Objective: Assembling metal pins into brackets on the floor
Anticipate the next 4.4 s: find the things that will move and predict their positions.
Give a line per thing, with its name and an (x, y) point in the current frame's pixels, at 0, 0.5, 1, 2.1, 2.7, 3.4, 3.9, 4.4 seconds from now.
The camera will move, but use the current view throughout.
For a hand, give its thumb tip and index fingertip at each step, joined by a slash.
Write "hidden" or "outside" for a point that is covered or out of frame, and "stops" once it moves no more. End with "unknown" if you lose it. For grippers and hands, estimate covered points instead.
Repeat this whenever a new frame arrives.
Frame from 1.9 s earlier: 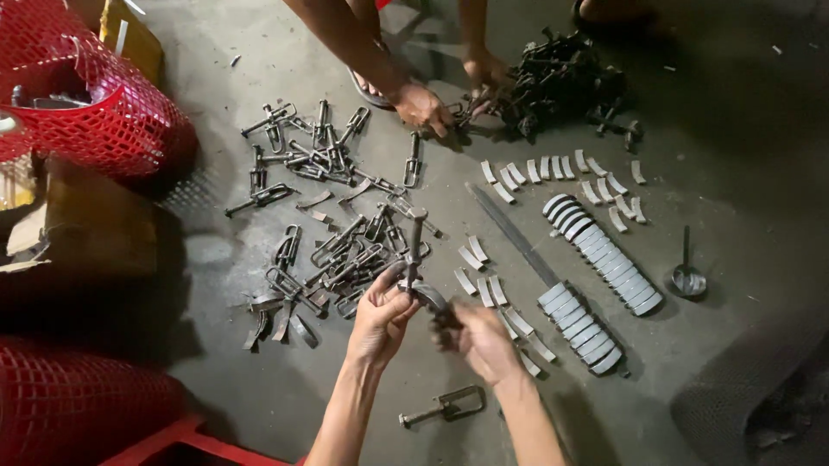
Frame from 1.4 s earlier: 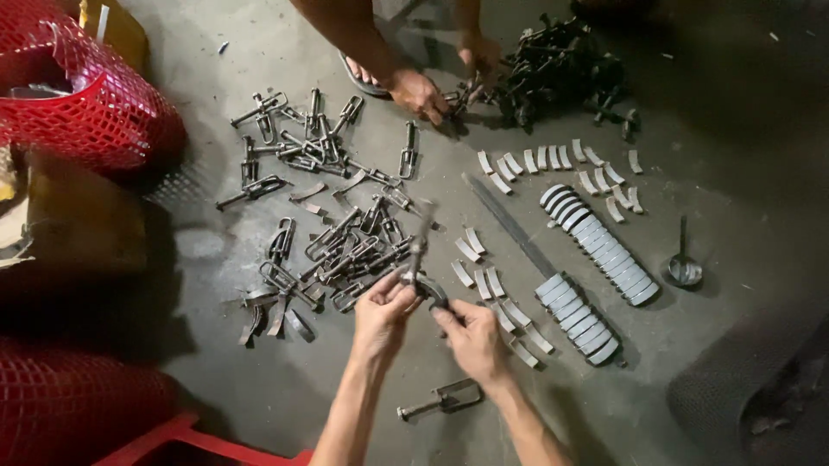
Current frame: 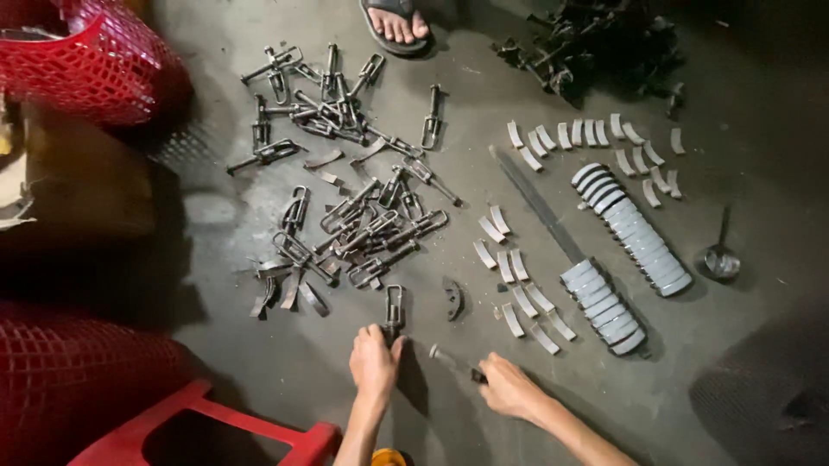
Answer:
metal U-bracket clamp with bolt: (394, 315) (393, 307) (395, 315) (406, 321) (408, 327) (390, 308) (384, 302) (384, 315)
wide metal bracket clamp with bolt: (466, 370) (452, 328) (425, 329) (438, 343) (441, 325) (436, 327) (440, 347) (441, 392)
left hand: (397, 336)/(377, 336) (387, 327)/(383, 312) (395, 324)/(391, 329) (402, 331)/(395, 335) (404, 336)/(397, 341) (385, 328)/(375, 326) (389, 313)/(380, 318) (369, 335)/(363, 329)
right hand: (485, 385)/(490, 383) (457, 345)/(461, 337) (439, 334)/(438, 326) (443, 350)/(444, 350) (455, 348)/(450, 343) (445, 346)/(443, 349) (446, 371)/(456, 375) (451, 318)/(461, 323)

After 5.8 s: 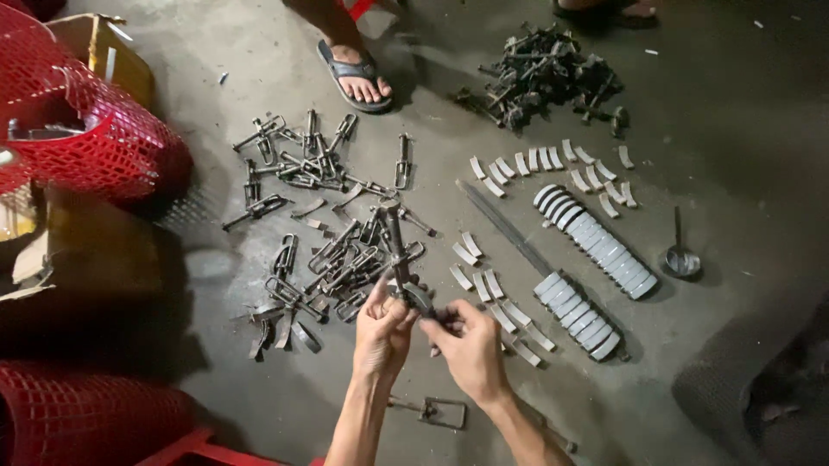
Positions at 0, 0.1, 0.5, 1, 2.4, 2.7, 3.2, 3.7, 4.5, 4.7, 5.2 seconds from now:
metal U-bracket clamp with bolt: (398, 256) (394, 263) (410, 269) (378, 284) (402, 262) stops
curved metal brake shoe: (421, 302) (420, 301) (425, 308) (434, 306) (420, 294) (409, 287) (395, 286) (406, 284) (374, 278) (374, 277) (383, 269)
metal U-bracket clamp with long bolt: (334, 245) (334, 245) (334, 245) (334, 245) (333, 230) (339, 243) (409, 260) (409, 267) (380, 293) (384, 294) (395, 264)
curved lining pad with orange side: (471, 245) (471, 245) (471, 245) (471, 245) (471, 245) (471, 245) (471, 245) (471, 245) (468, 242) (459, 248) (422, 274)
left hand: (400, 306)/(392, 268) (400, 309)/(390, 273) (404, 318)/(391, 281) (377, 314)/(363, 301) (321, 256)/(328, 258) (349, 285)/(366, 260) (399, 302)/(385, 262) (390, 271)/(399, 284) (358, 294)/(380, 281) (360, 293)/(380, 281) (368, 276)/(386, 263)
right hand: (428, 327)/(433, 324) (428, 328)/(433, 323) (434, 331)/(438, 322) (450, 331)/(452, 326) (438, 326)/(440, 321) (430, 325)/(437, 314) (425, 315)/(424, 299) (390, 269)/(394, 264) (459, 228)/(481, 212) (471, 237)/(473, 229) (440, 290)/(441, 283)

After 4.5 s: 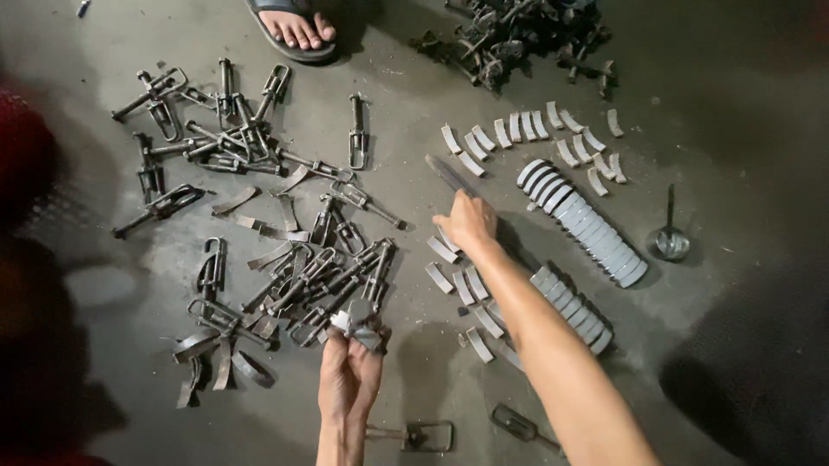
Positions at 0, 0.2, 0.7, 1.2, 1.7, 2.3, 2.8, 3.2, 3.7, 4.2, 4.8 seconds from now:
curved metal brake shoe: (359, 330) (359, 330) (373, 312) (380, 332) (399, 347) (364, 298) (354, 282) (354, 303) (368, 308) (393, 316) (406, 308)
metal U-bracket clamp with long bolt: (356, 318) (360, 316) (373, 286) (412, 321) (450, 333) (412, 274) (374, 258) (357, 265) (373, 271) (410, 289) (425, 289)
curved lining pad with orange side: (448, 237) (443, 251) (421, 316) (384, 328) (391, 337) (361, 288) (344, 273) (347, 293) (363, 301) (386, 311) hidden
curved dark metal strip: hidden hidden hidden hidden hidden hidden hidden (421, 336) (431, 322) (379, 303) (386, 292)
left hand: (332, 331)/(357, 308) (334, 329)/(356, 306) (344, 312)/(364, 290) (368, 344)/(383, 311) (395, 349)/(400, 324) (364, 298)/(371, 283) (326, 278)/(341, 270) (318, 298)/(331, 284) (333, 305)/(346, 297) (369, 315)/(380, 308) (376, 308)/(388, 302)
right hand: (437, 221)/(460, 200) (449, 230)/(451, 219) (443, 333)/(445, 327) (414, 369)/(416, 342) (420, 366)/(416, 350) (419, 300)/(410, 296) (351, 297)/(354, 296) (423, 349)/(413, 329) (435, 350)/(439, 326) (409, 342)/(410, 321) (408, 311)/(405, 271)

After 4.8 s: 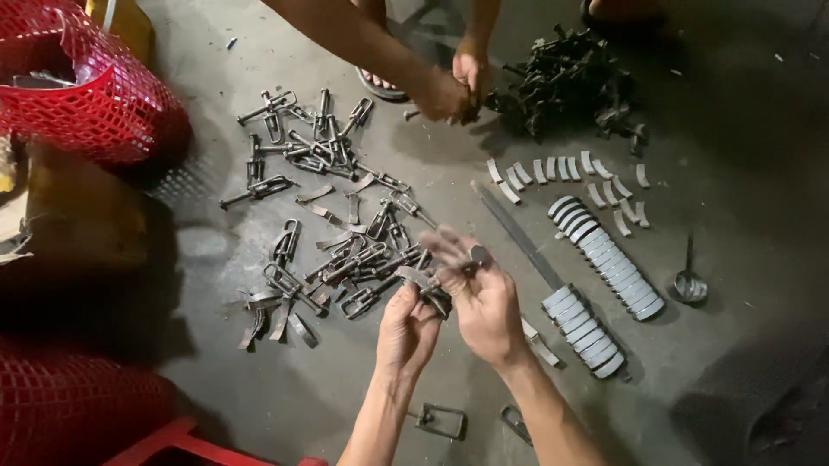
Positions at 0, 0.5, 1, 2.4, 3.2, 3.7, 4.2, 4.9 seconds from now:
curved metal brake shoe: (433, 295) (435, 297) (434, 300) (423, 285) (428, 298) (434, 283) (439, 282) (441, 276)
metal U-bracket clamp with long bolt: (452, 273) (449, 274) (449, 279) (447, 293) (457, 307) (458, 296) (464, 305) (459, 308)
curved dark metal strip: (417, 278) (417, 278) (416, 279) (425, 278) (430, 291) (440, 277) (444, 279) (450, 283)
left hand: (407, 290)/(418, 287) (408, 282)/(422, 280) (413, 286)/(423, 281) (437, 294)/(438, 284) (445, 309)/(441, 301) (440, 310)/(436, 270) (436, 299)/(443, 248) (436, 287)/(437, 260)
right hand: (436, 265)/(439, 240) (444, 257)/(448, 248) (448, 266)/(453, 262) (483, 297)/(501, 319) (483, 318)/(501, 337) (480, 313)/(486, 317) (484, 322)/(479, 340) (476, 333)/(470, 341)

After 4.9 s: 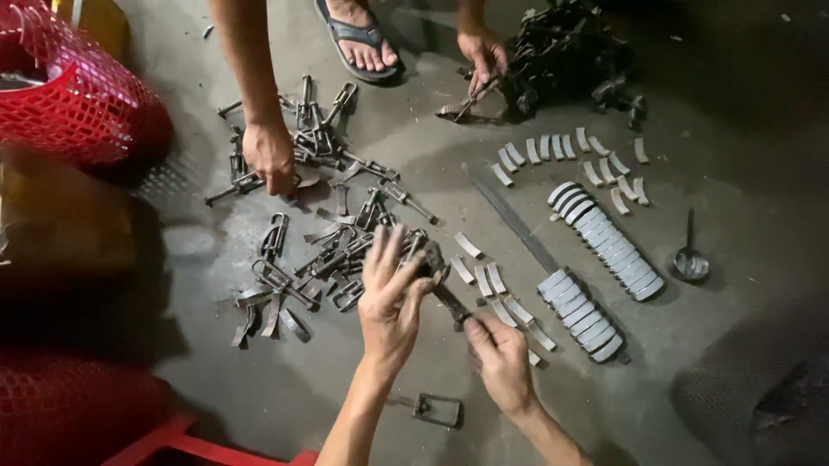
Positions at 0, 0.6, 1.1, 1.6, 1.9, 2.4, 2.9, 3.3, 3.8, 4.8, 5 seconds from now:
curved metal brake shoe: (431, 269) (427, 282) (372, 293) (368, 299) (410, 302) (422, 316) (364, 295) (393, 301) (388, 279) (424, 301) (435, 304)
wide metal bracket clamp with bolt: (426, 408) (426, 408) (416, 407) (448, 348) (465, 302) (470, 295) (425, 344) (429, 370) stops
dark narrow bracket clamp with bolt: (530, 433) (530, 433) (530, 433) (530, 433) (530, 433) (530, 433) (530, 433) (530, 433) (530, 433) (512, 305) (482, 325)
metal U-bracket clamp with long bolt: (451, 302) (452, 306) (354, 321) (335, 328) (363, 324) (370, 335) (392, 319) (426, 314) (409, 296) (425, 319) (442, 322)
curved dark metal strip: (440, 276) (433, 295) (368, 294) (362, 301) (397, 302) (408, 313) (402, 300) (397, 289) (390, 275) (418, 294) (434, 297)
left hand: (424, 282)/(423, 255) (421, 319)/(402, 275) (351, 290)/(362, 280) (343, 292)/(358, 282) (378, 293)/(396, 284) (387, 306)/(408, 297) (374, 291)/(365, 281) (418, 328)/(390, 285) (415, 306)/(399, 275) (432, 332)/(433, 309) (455, 327)/(443, 311)
right hand: (469, 327)/(464, 334) (474, 330)/(467, 349) (425, 424)/(421, 373) (461, 371)/(442, 355) (474, 309)/(464, 283) (477, 296)/(458, 274) (432, 334)/(430, 332) (454, 325)/(449, 339) (477, 384)/(482, 378) (495, 326)/(485, 284) (478, 353)/(469, 315)

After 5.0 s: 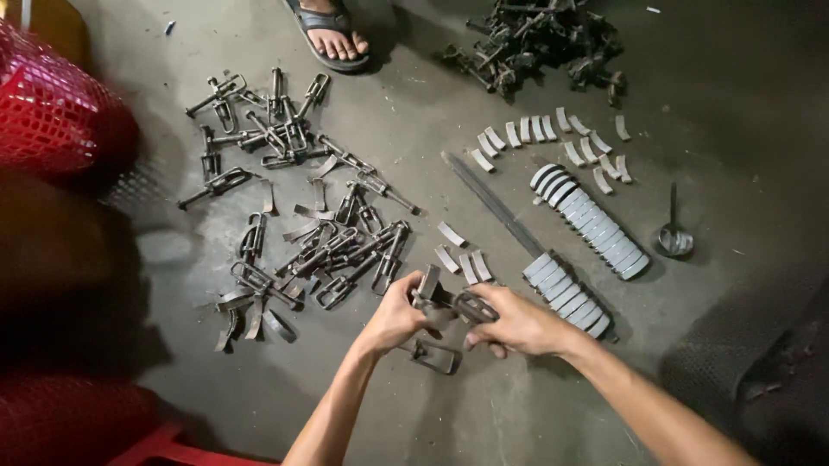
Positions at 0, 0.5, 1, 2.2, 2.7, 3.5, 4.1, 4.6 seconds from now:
curved metal brake shoe: (427, 290) (419, 293) (408, 291) (438, 271) (377, 269) (425, 263) hidden hidden
dark narrow bracket clamp with bolt: (475, 309) (470, 313) (485, 336) (469, 310) (521, 286) (481, 310) outside hidden
metal U-bracket clamp with long bolt: (435, 308) (428, 309) (416, 316) (434, 289) (410, 295) (451, 299) hidden hidden
curved dark metal strip: (426, 283) (418, 285) (411, 286) (441, 267) (437, 269) (429, 272) hidden hidden
left hand: (448, 313)/(435, 297) (430, 319)/(429, 295) (408, 325)/(406, 303) (453, 299)/(448, 277) (380, 298)/(374, 248) (367, 288)/(352, 260) (370, 299)/(371, 294) (375, 325)/(372, 312)
right hand: (471, 337)/(462, 299) (468, 336)/(462, 299) (484, 354)/(445, 324) (454, 333)/(444, 304) (484, 310)/(496, 280) (457, 300)/(460, 314) outside unknown

